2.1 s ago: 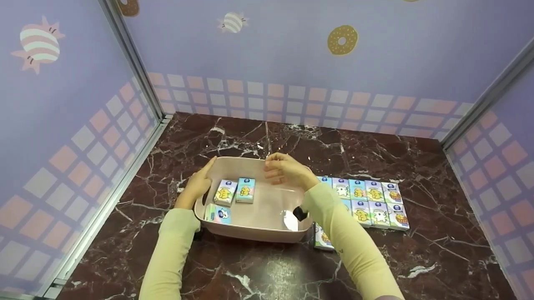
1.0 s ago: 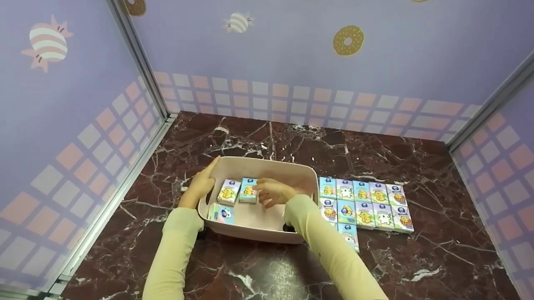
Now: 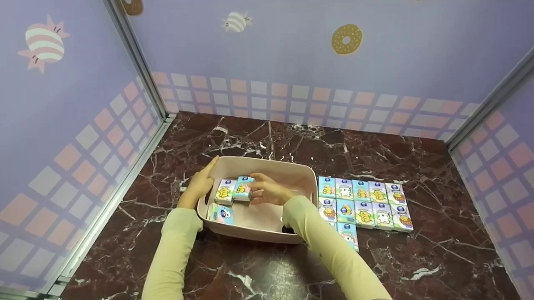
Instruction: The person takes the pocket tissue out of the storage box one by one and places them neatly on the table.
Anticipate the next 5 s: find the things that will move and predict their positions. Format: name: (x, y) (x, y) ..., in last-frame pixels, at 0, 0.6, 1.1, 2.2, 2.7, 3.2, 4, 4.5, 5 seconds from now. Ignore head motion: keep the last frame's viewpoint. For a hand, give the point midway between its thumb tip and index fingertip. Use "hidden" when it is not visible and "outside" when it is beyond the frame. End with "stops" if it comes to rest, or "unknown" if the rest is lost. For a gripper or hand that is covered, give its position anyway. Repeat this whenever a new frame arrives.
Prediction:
blue tissue pack with yellow cartoon: (243, 188) (241, 192) (248, 194) (261, 175) (304, 176) (344, 191) (366, 230) (367, 236) (366, 237)
right hand: (246, 177) (241, 183) (247, 190) (261, 165) (304, 169) (345, 186) (369, 222) (371, 228) (373, 228)

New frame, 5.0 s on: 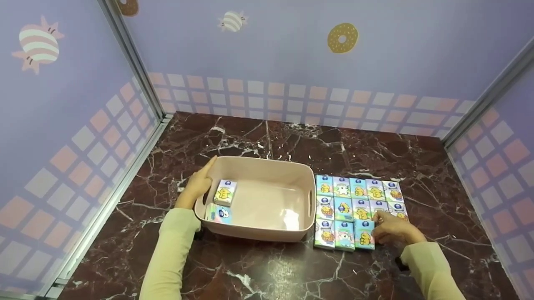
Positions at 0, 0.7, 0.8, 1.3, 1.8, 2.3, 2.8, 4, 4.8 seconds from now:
right hand: (370, 226) (371, 226) (370, 225) (358, 199) (323, 180) (287, 167) (254, 172) (229, 209) (226, 212)

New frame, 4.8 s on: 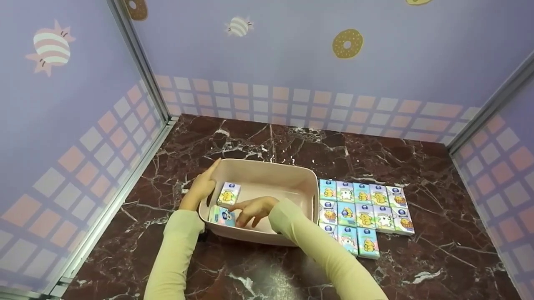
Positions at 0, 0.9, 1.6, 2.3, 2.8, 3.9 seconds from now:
blue tissue pack with white cartoon: (223, 217) (223, 222) (226, 225) (229, 225) (236, 220) (262, 181)
right hand: (230, 215) (232, 226) (226, 216) (230, 221) (234, 213) (265, 176)

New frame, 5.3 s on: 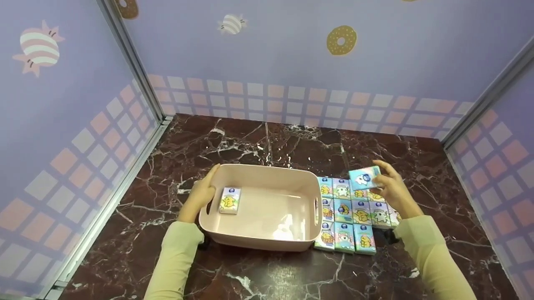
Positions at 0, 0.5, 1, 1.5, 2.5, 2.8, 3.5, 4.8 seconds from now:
blue tissue pack with white cartoon: (365, 178) (380, 199) (389, 217) (386, 236) (383, 240) stops
right hand: (369, 167) (387, 194) (395, 219) (400, 239) (390, 247) (390, 246) (376, 217) (280, 176)

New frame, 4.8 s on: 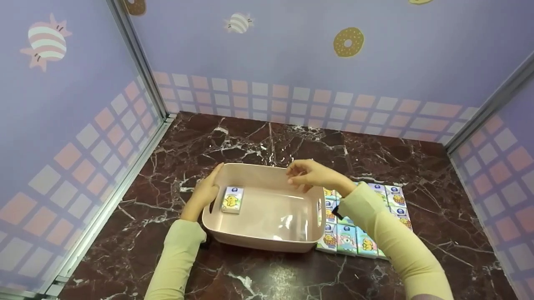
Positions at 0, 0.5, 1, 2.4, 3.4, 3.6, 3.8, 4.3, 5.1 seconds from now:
right hand: (284, 177) (264, 171) (256, 173) (237, 196) (234, 191) (234, 190) (234, 189) (232, 191) (239, 199)

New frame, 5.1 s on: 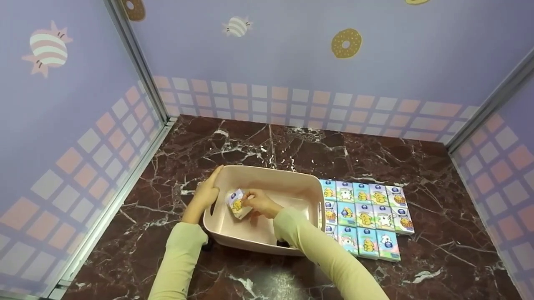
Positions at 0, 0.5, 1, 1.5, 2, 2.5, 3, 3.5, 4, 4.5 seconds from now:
purple tissue pack with yellow cartoon: (239, 204) (242, 203) (249, 183) (283, 165) (330, 174) (372, 190) (398, 216) (410, 239) (411, 248) hidden
right hand: (239, 201) (248, 198) (254, 178) (286, 156) (332, 168) (375, 185) (400, 209) (414, 232) (416, 241) unknown

